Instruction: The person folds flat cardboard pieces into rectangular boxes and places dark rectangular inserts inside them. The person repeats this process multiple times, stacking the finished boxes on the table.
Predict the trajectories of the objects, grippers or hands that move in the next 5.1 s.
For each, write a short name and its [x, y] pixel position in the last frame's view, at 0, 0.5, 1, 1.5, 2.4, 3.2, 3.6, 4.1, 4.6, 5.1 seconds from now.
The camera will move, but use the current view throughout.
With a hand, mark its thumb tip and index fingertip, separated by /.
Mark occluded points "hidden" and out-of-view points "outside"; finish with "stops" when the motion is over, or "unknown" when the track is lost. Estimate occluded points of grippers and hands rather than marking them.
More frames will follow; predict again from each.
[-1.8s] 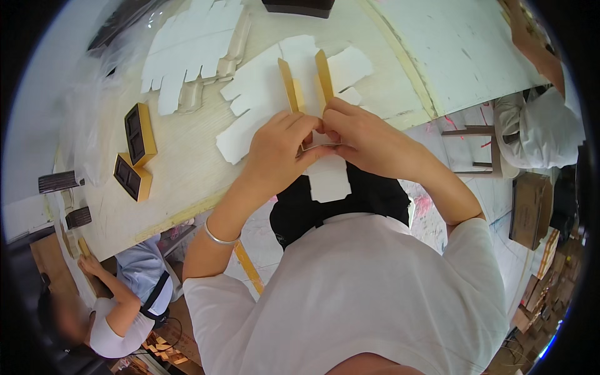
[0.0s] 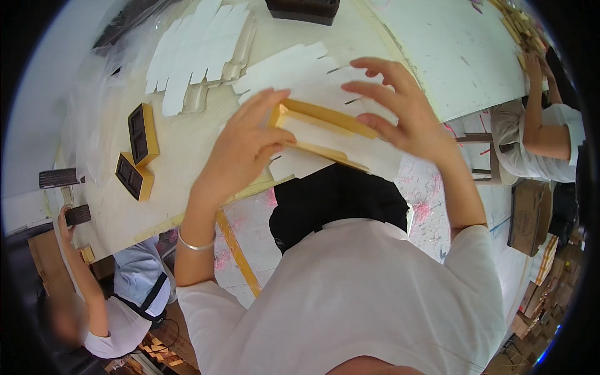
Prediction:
gold and white cardboard box: [321, 137] [312, 130] [307, 120] [304, 118] [297, 117] [309, 113] [327, 125] [336, 129] stops
dark plastic insert tray: [303, 6] [303, 6] [303, 6] [303, 6] [303, 6] outside [338, 86] [334, 126] [333, 124] [329, 122]
left hand: [282, 149]/[292, 132] [315, 188]/[314, 162] [325, 164]/[319, 158] [326, 164]/[314, 141] [315, 173]/[310, 148] [292, 143]/[282, 91] [309, 153]/[294, 90] [318, 159]/[305, 93] [315, 154]/[309, 105] [308, 155]/[304, 102]
right hand: [358, 122]/[341, 97] [357, 161]/[337, 151] [343, 165]/[331, 148] [329, 157]/[323, 139] [345, 150]/[332, 153] outside [380, 64]/[381, 77] [370, 92]/[368, 95] [390, 150]/[360, 117] [387, 131]/[360, 115]

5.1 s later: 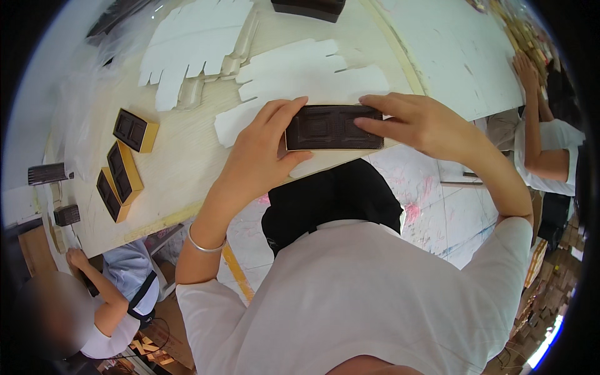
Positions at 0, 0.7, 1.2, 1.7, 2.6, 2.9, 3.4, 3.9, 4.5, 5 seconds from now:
gold and white cardboard box: [302, 94] [302, 94] [301, 106] [300, 103] [299, 81] [305, 126] [305, 140] [300, 140] [300, 122] [296, 121]
left hand: [307, 157]/[305, 102] [313, 166]/[294, 100] [305, 182]/[295, 153] [289, 126]/[284, 116] [317, 150]/[292, 130] [290, 131]/[284, 104] [304, 122]/[310, 102] [300, 120]/[313, 98] [276, 139]/[293, 108] [269, 143]/[286, 120]
right hand: [389, 136]/[363, 119] [388, 129]/[369, 95] [360, 155]/[342, 117] [339, 118]/[335, 109] [340, 111]/[345, 113] [340, 216]/[333, 174] [331, 167]/[327, 148] [324, 164]/[322, 157] [335, 147]/[320, 145] [347, 146]/[321, 143]

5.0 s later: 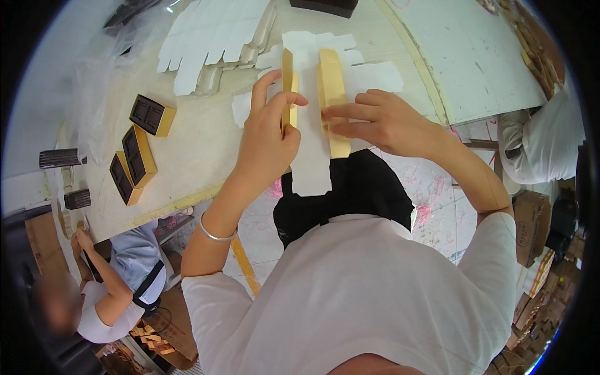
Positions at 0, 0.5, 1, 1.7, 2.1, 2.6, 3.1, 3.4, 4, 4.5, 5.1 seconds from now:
gold and white cardboard box: [310, 111] [315, 113] [318, 113] [316, 105] [312, 99] [313, 98] [321, 94] [334, 116] [320, 110] [315, 104] [317, 99]
left hand: [283, 129]/[301, 107] [298, 139]/[305, 115] [321, 164]/[318, 133] [332, 153]/[320, 136] [327, 139]/[310, 111] [326, 139]/[314, 117] [319, 150]/[311, 136] [295, 142]/[298, 129] [317, 155]/[315, 140] [332, 147]/[326, 147] [327, 132]/[319, 112]
right hand: [360, 135]/[334, 131] [346, 147]/[332, 135] [333, 149]/[343, 141] [349, 156]/[338, 139] [344, 138]/[336, 120] [341, 146]/[336, 132] [341, 149]/[331, 139] [388, 104]/[366, 78] [357, 154]/[350, 135] [363, 153]/[340, 126] [348, 135]/[346, 126]

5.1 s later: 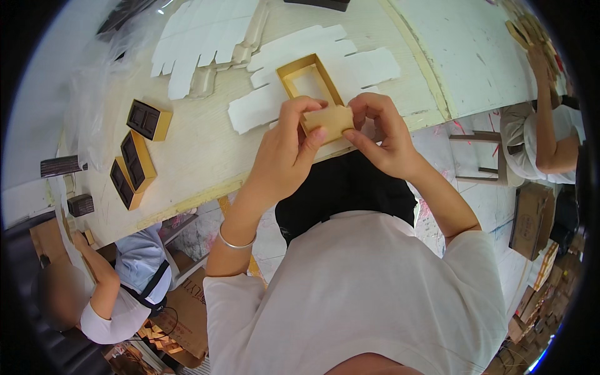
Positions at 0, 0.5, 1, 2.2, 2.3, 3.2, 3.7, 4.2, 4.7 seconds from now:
gold and white cardboard box: [314, 97] [314, 97] [328, 106] [338, 112] [337, 114] hidden hidden hidden hidden
dark plastic insert tray: [317, 3] [317, 3] [317, 3] [336, 106] [335, 108] hidden hidden hidden hidden
left hand: [325, 131]/[316, 110] [328, 141]/[324, 136] [321, 145]/[309, 127] [316, 143]/[310, 89] [316, 143]/[309, 90] [325, 170]/[314, 115] [335, 173]/[329, 139] [312, 116]/[305, 102] [318, 128]/[307, 120]
right hand: [348, 133]/[345, 124] [346, 145]/[339, 135] outside [376, 90]/[365, 60] [391, 109]/[364, 80] outside [370, 156]/[362, 131] [356, 121]/[349, 101] [359, 119]/[356, 111]

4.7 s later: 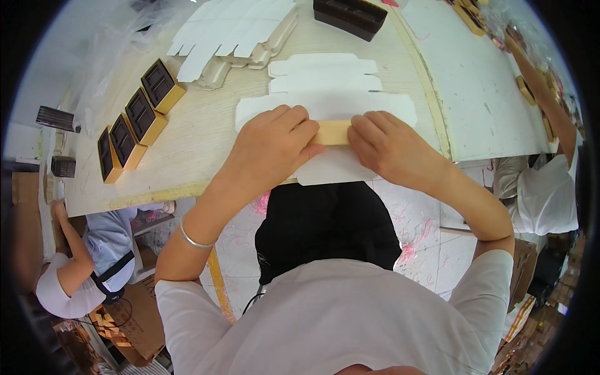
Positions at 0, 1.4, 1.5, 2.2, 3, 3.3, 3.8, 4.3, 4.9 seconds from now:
gold and white cardboard box: [325, 111] [320, 145] [321, 144] [320, 138] [325, 138] [324, 138] [321, 129] [321, 130] [325, 150]
left hand: [317, 147]/[309, 136] [328, 129]/[329, 113] [328, 129]/[330, 113] [288, 131]/[321, 96] [329, 201]/[330, 171] [335, 186]/[329, 179] [339, 180]/[323, 151] [337, 186]/[325, 178] [303, 176]/[303, 164]
right hand: [361, 146]/[359, 137] [341, 172]/[342, 160] [340, 173]/[342, 162] [340, 165]/[338, 162] [340, 191]/[352, 177] [359, 202]/[341, 170] [348, 185]/[347, 160] [340, 184]/[339, 176] [384, 173]/[371, 152]

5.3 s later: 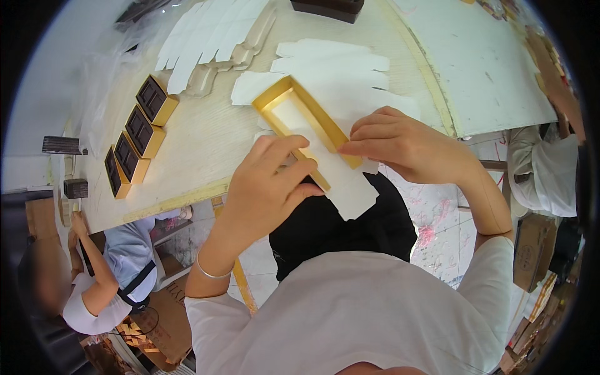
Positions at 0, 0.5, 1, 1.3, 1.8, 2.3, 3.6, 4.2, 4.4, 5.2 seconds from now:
gold and white cardboard box: [307, 133] [297, 112] [302, 128] [297, 121] [298, 122] [313, 112] [340, 124] [335, 127] [335, 128] hidden
dark plastic insert tray: [327, 6] [327, 6] [327, 6] [327, 6] [327, 6] outside [337, 120] [335, 122] [334, 124] hidden
left hand: [310, 198]/[311, 167] [322, 159]/[311, 147] [331, 185]/[319, 152] [313, 162]/[300, 140] [319, 184]/[306, 161] [299, 141]/[287, 83] [322, 156]/[312, 98] [318, 160]/[312, 97] [318, 160]/[312, 95] [312, 176]/[300, 121]
right hand: [373, 161]/[350, 153] [330, 151]/[324, 141] [343, 180]/[328, 167] [325, 171]/[320, 148] [336, 173]/[330, 169] [356, 8]/[353, 3] [372, 90]/[368, 61] [396, 151]/[365, 116] [394, 131]/[368, 115] [439, 31]/outside

